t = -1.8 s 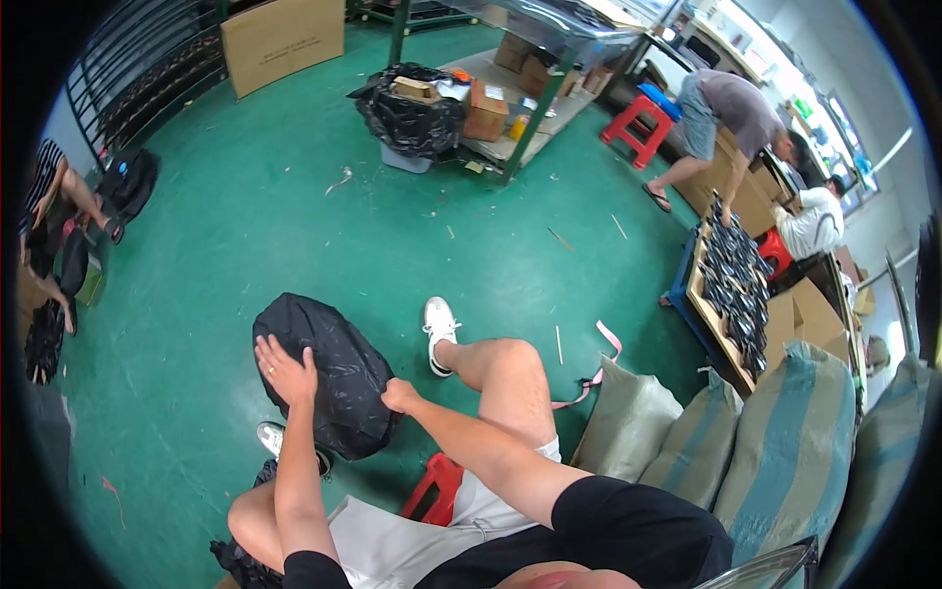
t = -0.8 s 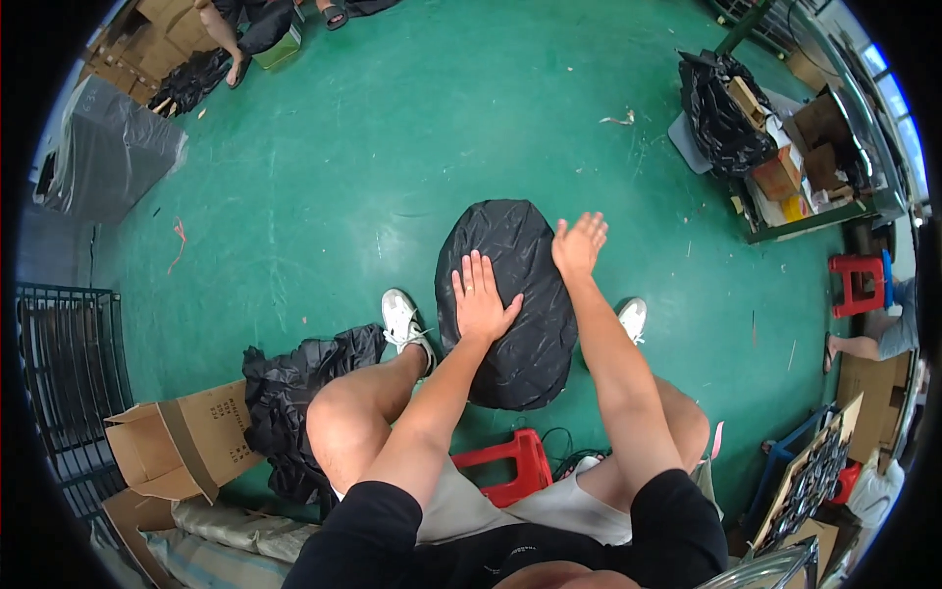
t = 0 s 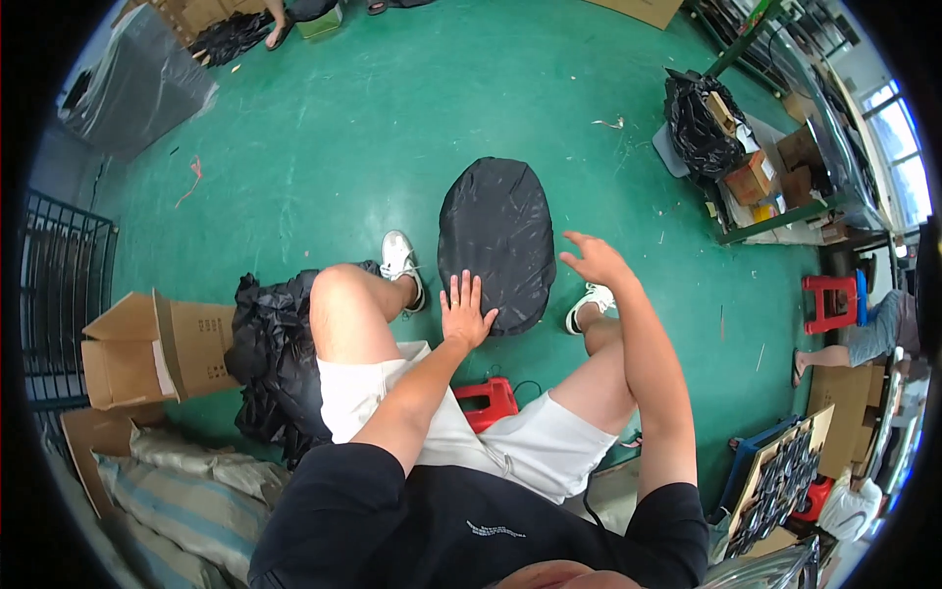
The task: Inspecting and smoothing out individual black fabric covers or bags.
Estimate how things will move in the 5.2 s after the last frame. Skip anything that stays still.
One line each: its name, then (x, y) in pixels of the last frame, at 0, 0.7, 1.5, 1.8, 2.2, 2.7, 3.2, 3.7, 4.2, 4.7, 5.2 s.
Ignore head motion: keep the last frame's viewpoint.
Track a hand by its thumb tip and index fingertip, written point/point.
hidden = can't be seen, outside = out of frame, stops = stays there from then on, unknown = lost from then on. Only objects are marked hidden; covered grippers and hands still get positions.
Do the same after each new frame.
black fabric cover: hidden hidden (301, 395) (271, 385) (228, 263) (513, 155) (503, 184) (499, 200) (562, 196) (565, 192) (537, 173)
left hand: (496, 311)/(474, 276) (272, 325)/(265, 324) (305, 399)/(302, 399) (254, 380)/(252, 385) (241, 230)/(229, 223) (434, 104)/(442, 94) (475, 116)/(475, 129) (487, 148)/(506, 146) (545, 146)/(527, 152) (546, 202)/(535, 185) (511, 111)/(520, 125)
right hand: (563, 260)/(568, 236) (601, 274)/(598, 267) (611, 287)/(611, 279) (600, 280)/(598, 272) (588, 272)/(586, 262) (567, 192)/(561, 185) (567, 176)/(576, 171) (525, 214)/(528, 176) (601, 179)/(591, 168) (611, 176)/(598, 183) (605, 171)/(588, 171)

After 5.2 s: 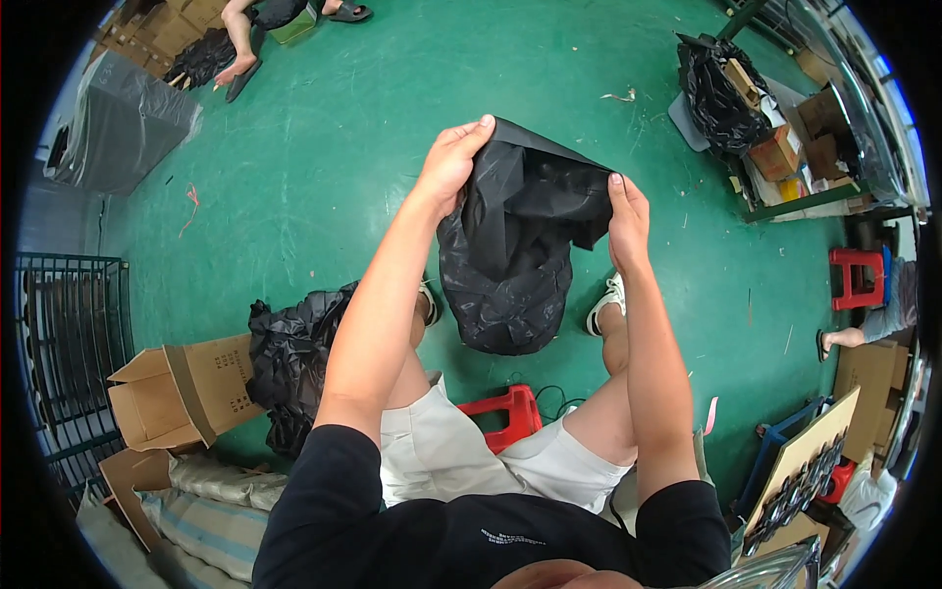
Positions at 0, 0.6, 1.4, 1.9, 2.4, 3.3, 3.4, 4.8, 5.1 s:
black fabric cover: (533, 188) (513, 227) (519, 229) (508, 268) (536, 236) (573, 223) (572, 222) (542, 168) (541, 170)
left hand: (492, 119)/(506, 133) (535, 154)/(544, 175) (504, 204)/(491, 185) (489, 171)/(484, 183) (489, 142)/(509, 163) (469, 192)/(539, 159) (466, 198)/(535, 165) (457, 125)/(461, 100) (443, 123)/(448, 114)
right hand: (614, 175)/(594, 176) (553, 208)/(558, 179) (544, 212)/(546, 219) (574, 233)/(544, 229) (609, 237)/(579, 199) (696, 217)/(643, 186) (696, 220)/(640, 187) (636, 198)/(634, 199) (651, 187)/(638, 185)

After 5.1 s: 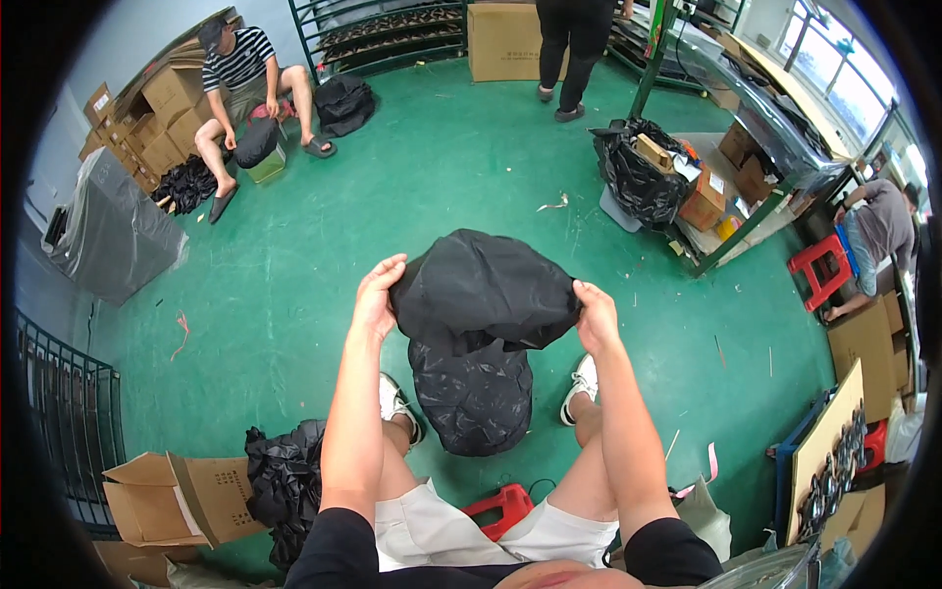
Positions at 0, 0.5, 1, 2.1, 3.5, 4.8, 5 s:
black fabric cover: (483, 292) (499, 281) (497, 282) (491, 290) (501, 307) (514, 304) (500, 262)
left hand: (400, 264)/(403, 256) (417, 281)/(413, 238) (423, 271)/(399, 241) (452, 288)/(450, 257) (463, 288)/(462, 269) (462, 275)/(466, 277) (440, 221)/(442, 224)
right hand: (579, 281)/(569, 283) (612, 290)/(578, 260) (582, 283)/(565, 272) (556, 297)/(552, 281) (566, 289)/(591, 251) (559, 276)/(566, 257) (542, 222)/(545, 203)

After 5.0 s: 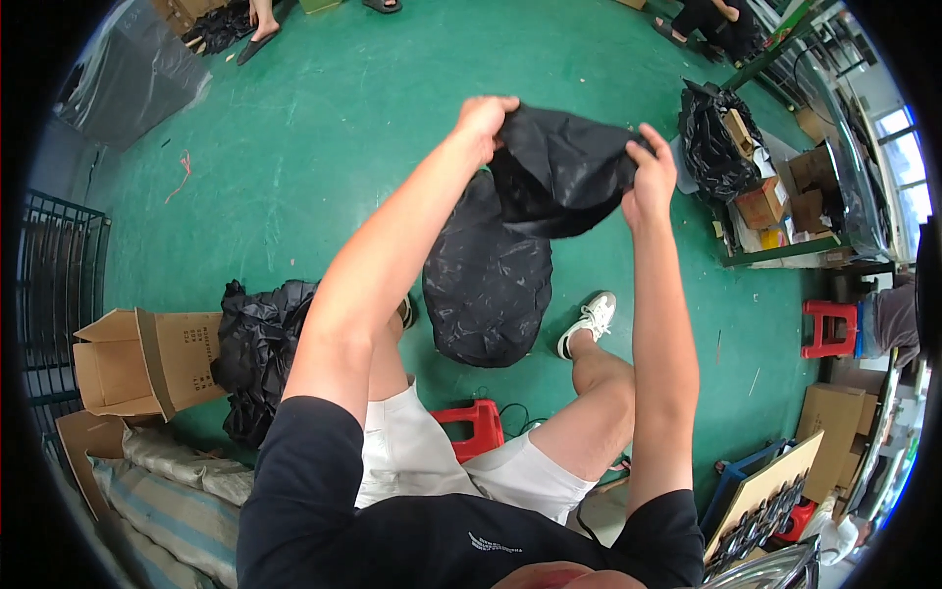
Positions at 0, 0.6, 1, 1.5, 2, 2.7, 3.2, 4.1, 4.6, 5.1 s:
black fabric cover: (567, 166) (499, 226) (484, 264) stops
black fabric cover: hidden hidden hidden hidden hidden hidden hidden (299, 381) (283, 377) (235, 380)
left hand: (517, 100)/(517, 103) (455, 223)/(440, 226) (438, 278)/(424, 278) (435, 275)/(428, 280) (436, 286)/(426, 284) (493, 326)/(474, 288) (485, 360)/(494, 324) (309, 397)/(296, 401) (279, 395)/(282, 397) (185, 394)/(183, 392)
right hand: (631, 144)/(639, 126) (545, 258)/(551, 251) (525, 302)/(529, 298) (521, 305)/(524, 302) (517, 318)/(517, 310) (555, 298)/(562, 280) (555, 306)/(558, 283) (610, 331)/(610, 324) (602, 333)/(601, 327) (581, 328)/(584, 315)

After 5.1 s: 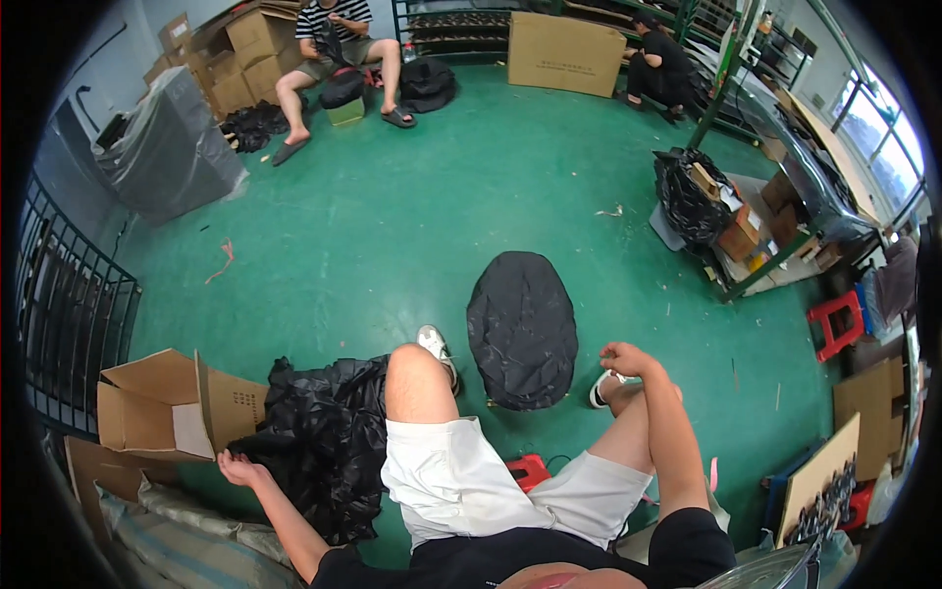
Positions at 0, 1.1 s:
black fabric cover: (280, 445) (604, 282)
left hand: (225, 452)/(223, 450) (593, 311)/(589, 308)
right hand: (601, 364)/(601, 356) (582, 287)/(580, 272)

